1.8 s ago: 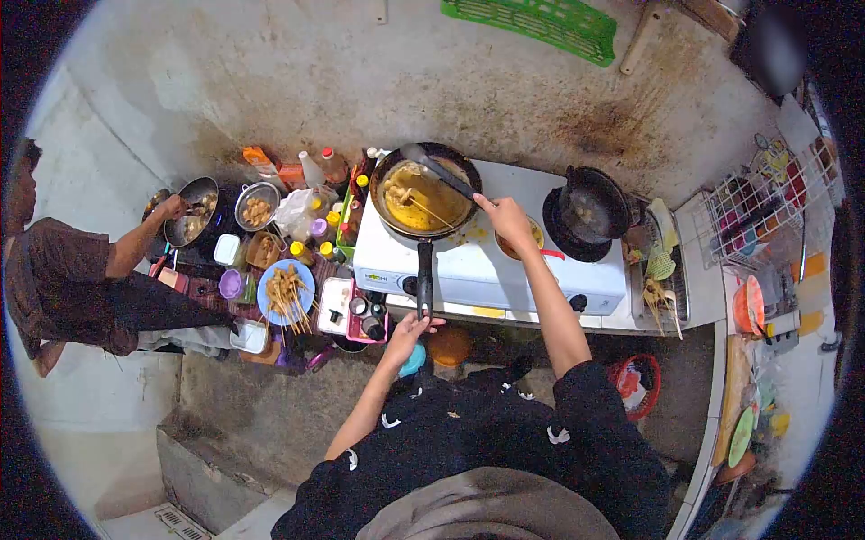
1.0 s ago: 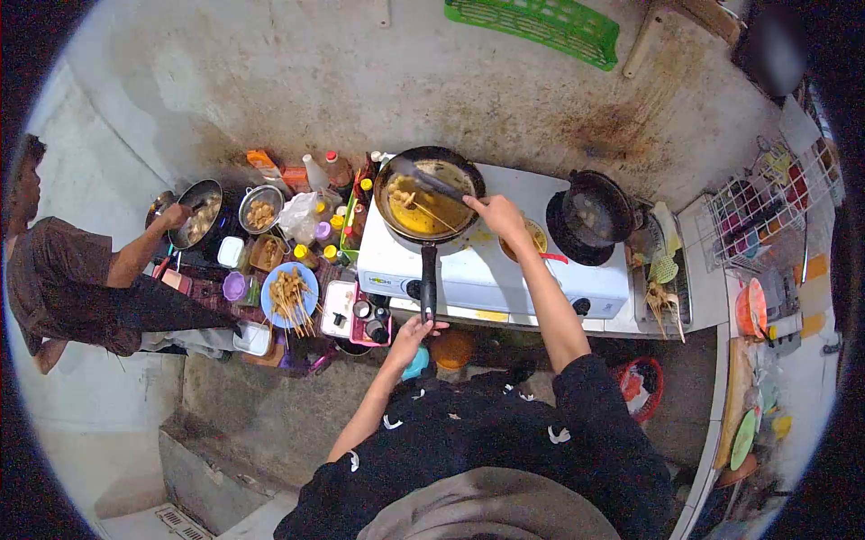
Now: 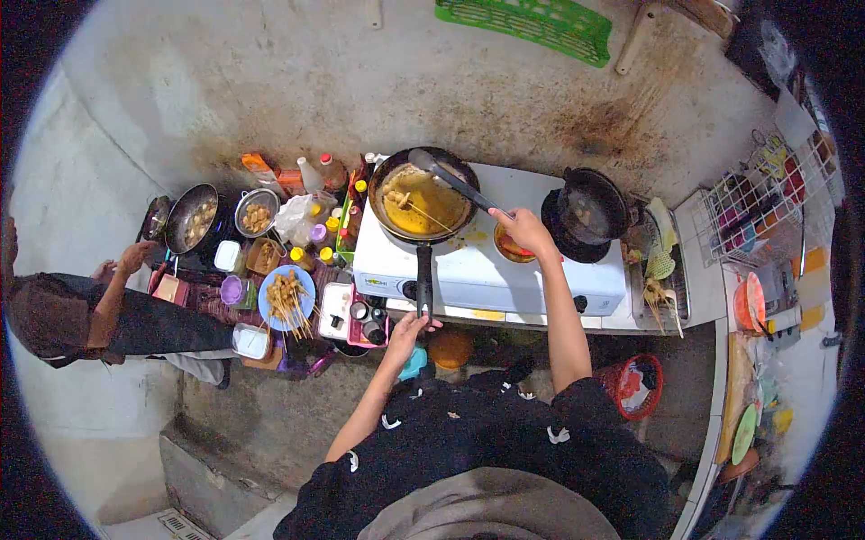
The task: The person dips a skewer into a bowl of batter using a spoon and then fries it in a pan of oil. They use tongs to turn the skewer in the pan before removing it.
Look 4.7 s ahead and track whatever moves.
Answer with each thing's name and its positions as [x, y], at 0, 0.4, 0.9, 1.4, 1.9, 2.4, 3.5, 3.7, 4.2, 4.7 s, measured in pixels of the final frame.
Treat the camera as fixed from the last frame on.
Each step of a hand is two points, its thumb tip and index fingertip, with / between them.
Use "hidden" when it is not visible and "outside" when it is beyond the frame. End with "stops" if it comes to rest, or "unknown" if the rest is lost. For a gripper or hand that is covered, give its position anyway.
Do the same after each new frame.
black kitchen tongs: [454, 181] [448, 178] [434, 179] [432, 176] [432, 170] [451, 188] [473, 202] [473, 205] [471, 206] [450, 189]
left hand: [426, 317]/[433, 318] [423, 313]/[430, 317] [424, 313]/[432, 314] [422, 313]/[432, 316] [424, 313]/[432, 316] [425, 315]/[432, 316] [414, 297]/[407, 304] [416, 296]/[405, 303] [415, 295]/[405, 303] [411, 318]/[422, 321]
right hand: [493, 211]/[509, 231] [488, 203]/[510, 219] [466, 198]/[489, 213] [465, 195]/[488, 211] [463, 193]/[486, 209] [487, 218]/[511, 218] [506, 247]/[518, 242] [508, 253]/[517, 250] [506, 254]/[510, 256] [483, 213]/[495, 229]

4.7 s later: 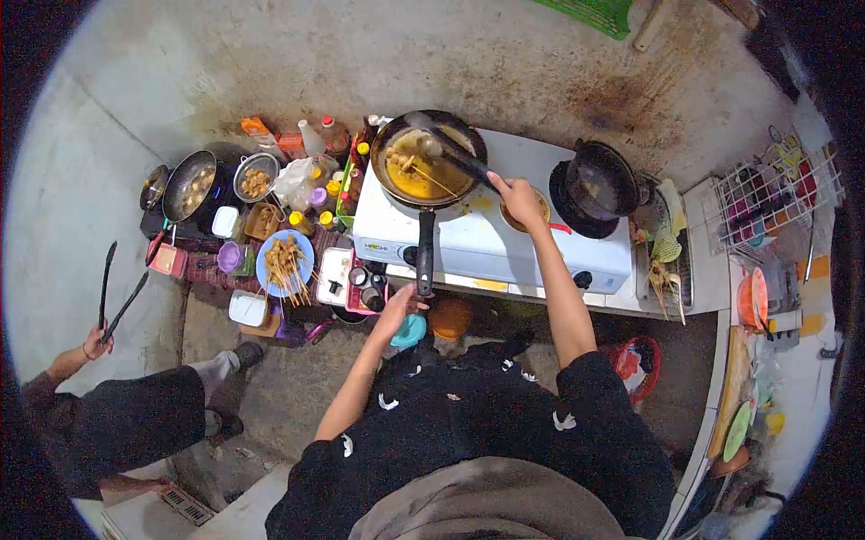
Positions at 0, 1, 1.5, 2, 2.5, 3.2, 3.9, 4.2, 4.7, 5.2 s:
black kitchen tongs: [457, 153] [439, 148] [467, 158] [485, 190] [484, 203] [460, 179] [463, 168] stops
battered food skewer: [411, 166] [411, 166] [411, 166] [411, 166] [418, 172] [422, 178] stops
left hand: [411, 285]/[423, 289] [424, 295]/[429, 289] [419, 287]/[415, 275] [422, 285]/[415, 271] [421, 290]/[416, 276] [423, 294]/[418, 280] [422, 293]/[419, 280] [424, 295]/[425, 284] unknown
right hand: [491, 179]/[502, 196] [477, 175]/[490, 187] [503, 201]/[514, 210] [511, 217]/[525, 199] [514, 224]/[531, 208] [483, 198]/[501, 185] [502, 205]/[510, 211] stops

